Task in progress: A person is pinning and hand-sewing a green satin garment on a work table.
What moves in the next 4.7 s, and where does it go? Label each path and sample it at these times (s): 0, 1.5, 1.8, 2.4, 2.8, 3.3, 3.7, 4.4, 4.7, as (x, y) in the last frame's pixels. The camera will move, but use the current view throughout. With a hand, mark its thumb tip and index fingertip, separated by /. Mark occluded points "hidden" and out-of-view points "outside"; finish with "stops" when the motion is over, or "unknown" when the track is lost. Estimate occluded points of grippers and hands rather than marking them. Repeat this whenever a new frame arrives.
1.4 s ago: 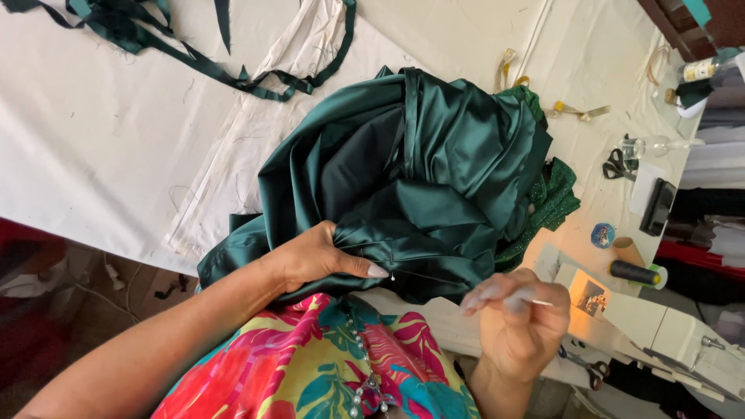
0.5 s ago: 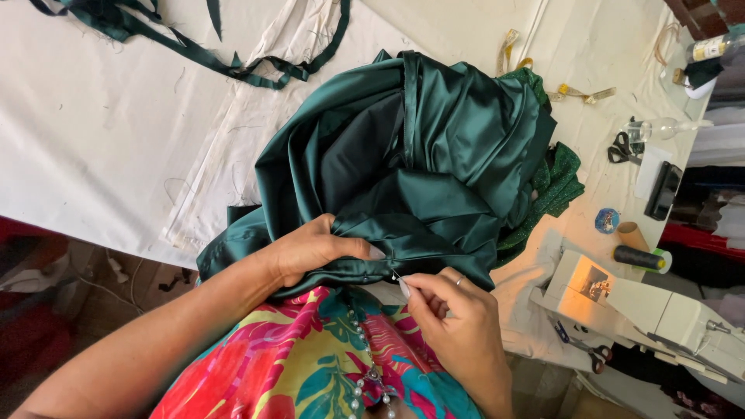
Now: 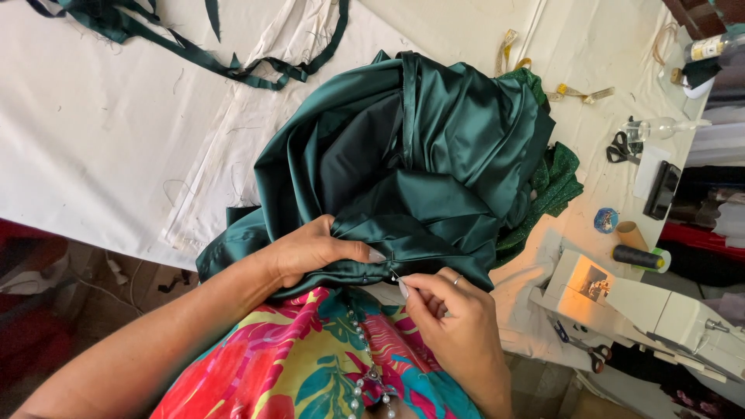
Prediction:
green satin garment: (396, 172) (396, 174) (395, 174) (394, 175) (392, 177) (391, 176) (388, 172) (385, 190) (385, 191)
sewing needle: (396, 275) (394, 273) (394, 272) (398, 267) (391, 253) (380, 202) (372, 159) (385, 118) (384, 115)
left hand: (380, 259)/(384, 257) (381, 265)/(385, 256) (381, 266)/(385, 258) (385, 264)/(391, 253) (394, 260)/(399, 249) (373, 258)/(378, 247) (368, 265)/(369, 246) (368, 272)/(373, 251) (367, 272)/(373, 251)
right hand: (407, 289)/(403, 283) (404, 286)/(404, 286) (406, 284)/(403, 281) (405, 281)/(418, 268) (406, 269)/(400, 251) (389, 218)/(384, 218) (376, 177)/(375, 167) (386, 145)/(373, 135) (385, 141)/(373, 132)

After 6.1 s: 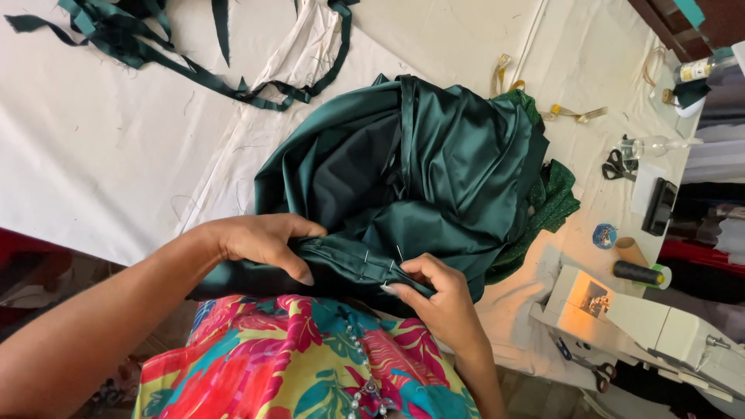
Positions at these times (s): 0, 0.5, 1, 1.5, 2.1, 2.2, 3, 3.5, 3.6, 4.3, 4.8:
green satin garment: (398, 192) (401, 191) (415, 190) (419, 194) (414, 196) (413, 196) (413, 195) (413, 192) stops
sewing needle: (399, 253) (430, 229) (410, 301) (405, 290) (399, 278) (399, 278) hidden hidden hidden hidden hidden
left hand: (309, 280)/(319, 269) (347, 266)/(344, 257) (374, 265)/(355, 239) (390, 270)/(364, 264) (370, 259)/(360, 250) (369, 260)/(359, 251) (390, 266)/(383, 269) (389, 261)/(372, 267) (387, 261)/(375, 264) (387, 259)/(368, 268) (382, 256)/(366, 265)
right hand: (389, 286)/(400, 278) (422, 267)/(419, 248) (429, 308)/(422, 299) (419, 280)/(418, 283) (420, 293)/(429, 265) (427, 302)/(439, 269) (371, 286)/(375, 281) (369, 284)/(368, 286) (370, 283)/(368, 282) (369, 279)/(371, 276) (365, 276)/(361, 276)

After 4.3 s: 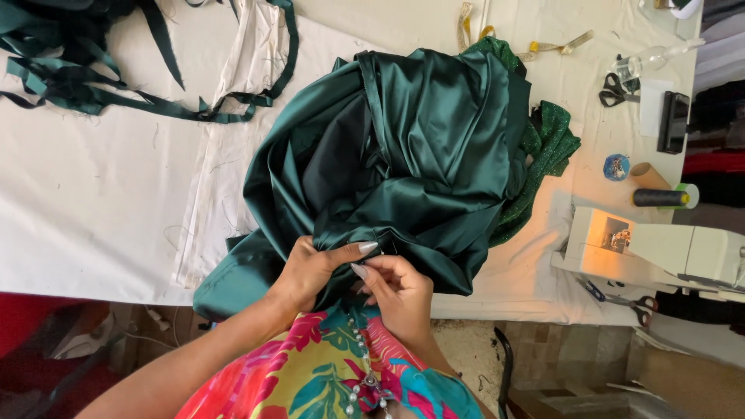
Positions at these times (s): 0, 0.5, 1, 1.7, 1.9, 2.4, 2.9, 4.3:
left hand: (371, 245)/(354, 259) (368, 243)/(355, 256) (368, 244)/(357, 257) (363, 258)/(358, 262) (364, 258)/(338, 270) (364, 259)/(313, 273) (362, 260)/(340, 274) (336, 284)/(346, 269)
right hand: (360, 268)/(363, 265) (358, 266)/(356, 266) (361, 268)/(359, 271) (392, 278)/(385, 270) (391, 269)/(379, 263) (394, 268)/(376, 265) (384, 263)/(375, 274) (377, 266)/(371, 264)

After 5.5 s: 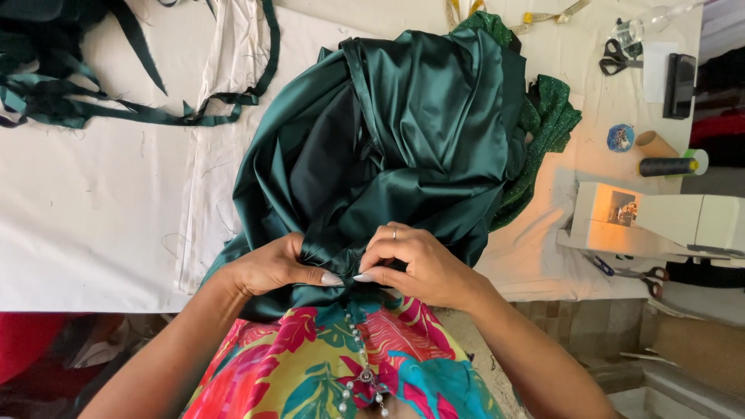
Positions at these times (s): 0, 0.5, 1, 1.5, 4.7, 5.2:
green satin garment: (384, 166) (391, 167) (392, 169) (421, 164) hidden hidden
round blue pin container: (620, 137) (620, 137) (620, 137) (620, 137) (608, 131) (564, 162)
pearl-headed pin: (353, 278) (441, 268) stops
left hand: (344, 286)/(344, 287) (322, 292)/(319, 288) (294, 271)/(280, 270) (398, 286)/(399, 283) unknown
right hand: (362, 272)/(365, 275) (391, 282)/(387, 256) (414, 266)/(409, 255) (508, 213)/(500, 203) (596, 132)/(628, 133) (552, 168)/(579, 160)

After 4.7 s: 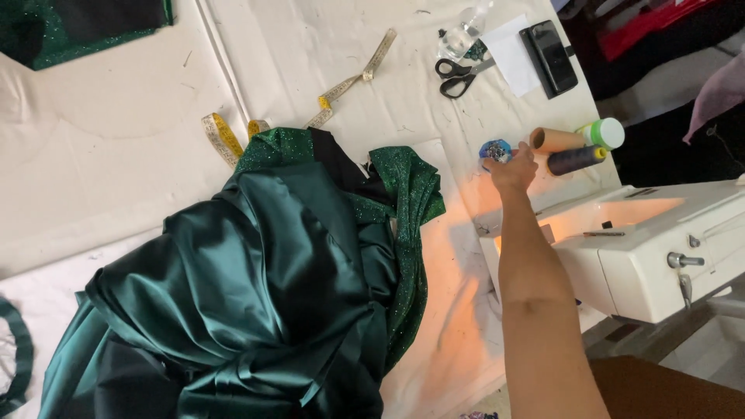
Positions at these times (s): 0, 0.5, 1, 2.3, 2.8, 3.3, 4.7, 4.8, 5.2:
green satin garment: hidden hidden hidden (222, 385) (219, 395) (209, 411) outside outside outside
round blue pin container: (496, 154) (450, 232) (444, 350) (438, 346) stops
straight pin: hidden hidden hidden hidden hidden (453, 336) outside outside outside
right hand: (484, 162)/(520, 145) (441, 246)/(468, 221) (440, 364)/(464, 344) (449, 344)/(456, 340) (452, 345)/(453, 336) (455, 343)/(453, 336) outside outside outside

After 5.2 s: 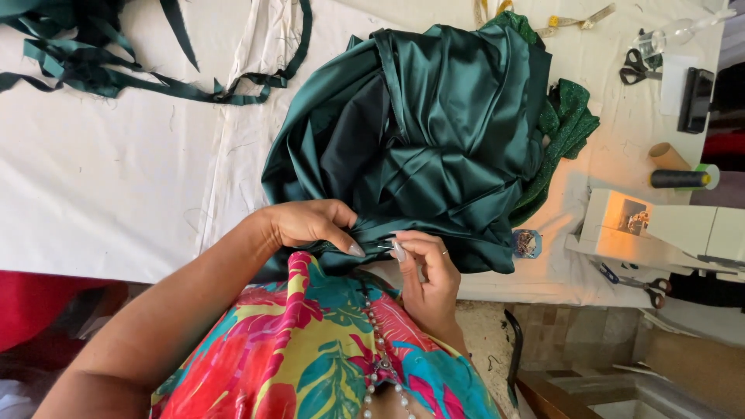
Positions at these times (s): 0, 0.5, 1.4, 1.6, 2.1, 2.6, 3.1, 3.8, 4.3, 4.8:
green satin garment: (410, 151) (410, 150) (411, 151) (412, 151) (415, 150) (415, 151) (417, 149) (419, 149) (419, 150) (428, 150)
left hand: (359, 259)/(369, 250) (369, 250)/(367, 245) (368, 257)/(369, 253) (370, 270)/(372, 258) (365, 273)/(373, 256) (364, 269)/(370, 254) (352, 269)/(361, 253) (354, 265)/(369, 255) (354, 265)/(369, 257) (356, 259)/(371, 249)
right hand: (403, 251)/(398, 248) (405, 252)/(399, 247) (402, 251)/(397, 250) (401, 253)/(398, 253) (398, 255)/(396, 254) (388, 260)/(387, 260) (384, 258)/(383, 258) (395, 253)/(390, 254) (386, 257)/(385, 255) (392, 265)/(382, 247)

